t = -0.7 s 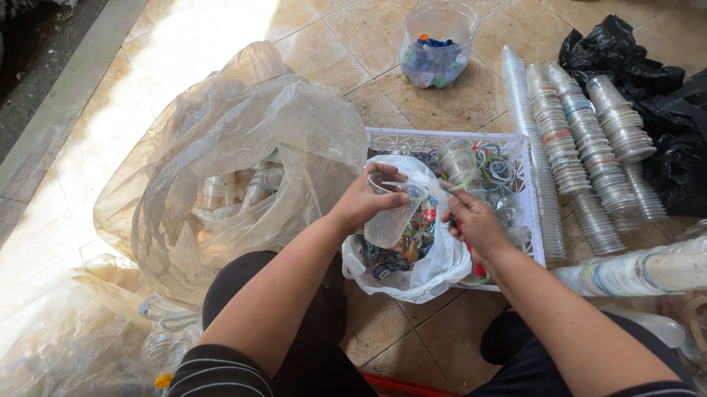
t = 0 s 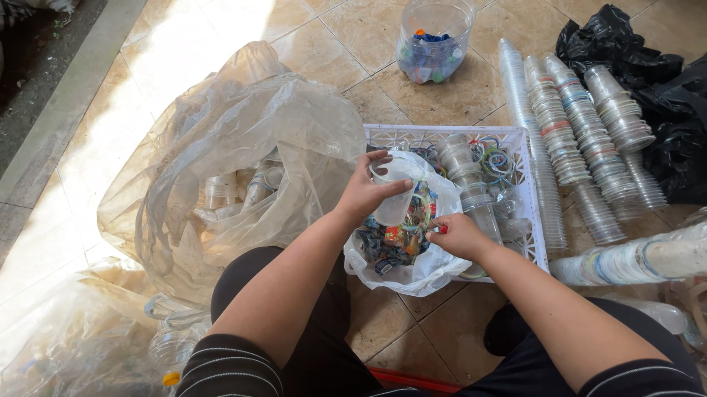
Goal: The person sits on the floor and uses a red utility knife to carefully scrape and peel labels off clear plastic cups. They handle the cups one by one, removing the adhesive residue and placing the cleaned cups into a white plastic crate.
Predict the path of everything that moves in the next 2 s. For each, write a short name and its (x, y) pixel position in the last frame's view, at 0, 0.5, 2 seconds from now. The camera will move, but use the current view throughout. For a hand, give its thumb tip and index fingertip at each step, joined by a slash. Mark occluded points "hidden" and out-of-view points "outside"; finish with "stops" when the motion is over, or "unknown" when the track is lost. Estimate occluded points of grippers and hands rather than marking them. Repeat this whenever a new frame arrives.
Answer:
clear plastic cup: (392, 198) (418, 186) (666, 367)
red utility knife: (439, 228) (455, 247) outside
left hand: (412, 185)/(384, 153) (411, 160)/(383, 152) (463, 175)/(479, 175)
right hand: (430, 234)/(428, 229) (439, 199)/(438, 197) outside

